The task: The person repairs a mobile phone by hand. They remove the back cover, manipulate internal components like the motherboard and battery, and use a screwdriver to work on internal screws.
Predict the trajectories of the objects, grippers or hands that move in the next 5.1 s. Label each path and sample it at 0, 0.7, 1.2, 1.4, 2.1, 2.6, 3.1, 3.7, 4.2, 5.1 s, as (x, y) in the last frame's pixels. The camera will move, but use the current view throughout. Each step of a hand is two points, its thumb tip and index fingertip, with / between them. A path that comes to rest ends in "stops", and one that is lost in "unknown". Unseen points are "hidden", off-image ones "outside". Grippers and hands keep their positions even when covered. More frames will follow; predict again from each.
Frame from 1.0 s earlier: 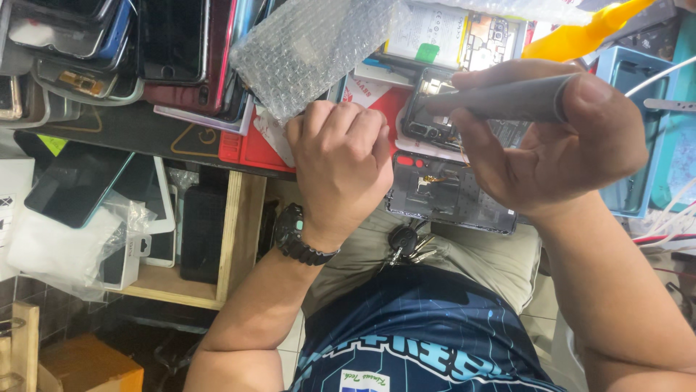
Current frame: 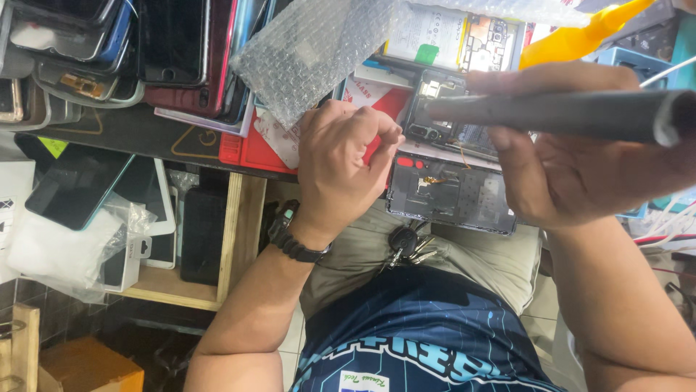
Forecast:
grey electric screwdriver: (560, 114) (553, 112) (551, 108) (552, 119) (543, 149) (519, 162) (503, 167) (518, 163) outside outside
left hand: (398, 137)/(390, 136) (403, 138)/(381, 139) (395, 136)/(375, 137) (405, 138)/(382, 133) (417, 137)/(425, 91) (421, 137)/(420, 93) (419, 137)/(417, 94) (418, 139)/(416, 95) (482, 147)/(493, 113) (659, 193)/(665, 186)
right hand: (501, 127)/(677, 80) (500, 119)/(678, 95) (509, 126)/outside (509, 135)/outside (498, 153)/(660, 154) (485, 171)/(585, 146) (503, 185)/(490, 139) (507, 164)/(526, 133) outside outside

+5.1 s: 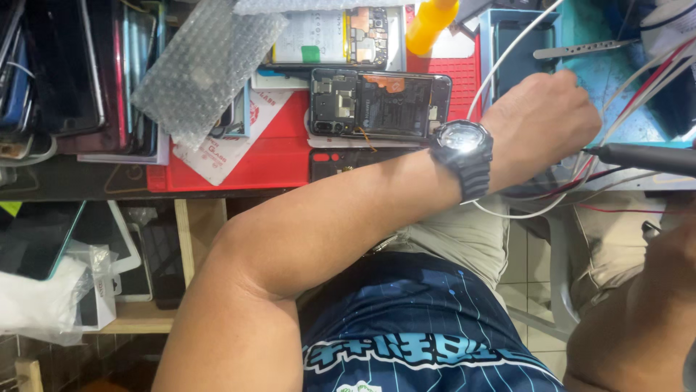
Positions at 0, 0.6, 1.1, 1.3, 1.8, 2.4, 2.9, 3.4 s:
grey electric screwdriver: (650, 158) (471, 99) (383, 97) (389, 97) (379, 100) (327, 107) (296, 128) (278, 139)
left hand: (572, 130)/(576, 123) (298, 126)/(270, 129) (304, 130)/(272, 134) (304, 130)/(271, 132) (306, 130)/(270, 125) (310, 137)/(279, 111) (307, 138)/(271, 107) (290, 134)/(267, 101)
right hand: (684, 183)/(674, 172) (481, 108)/(500, 72) (371, 97)/(387, 70) (377, 103)/(392, 70) (364, 110)/(399, 37) (330, 127)/(334, 84) (303, 135)/(270, 103) (291, 138)/(234, 115)

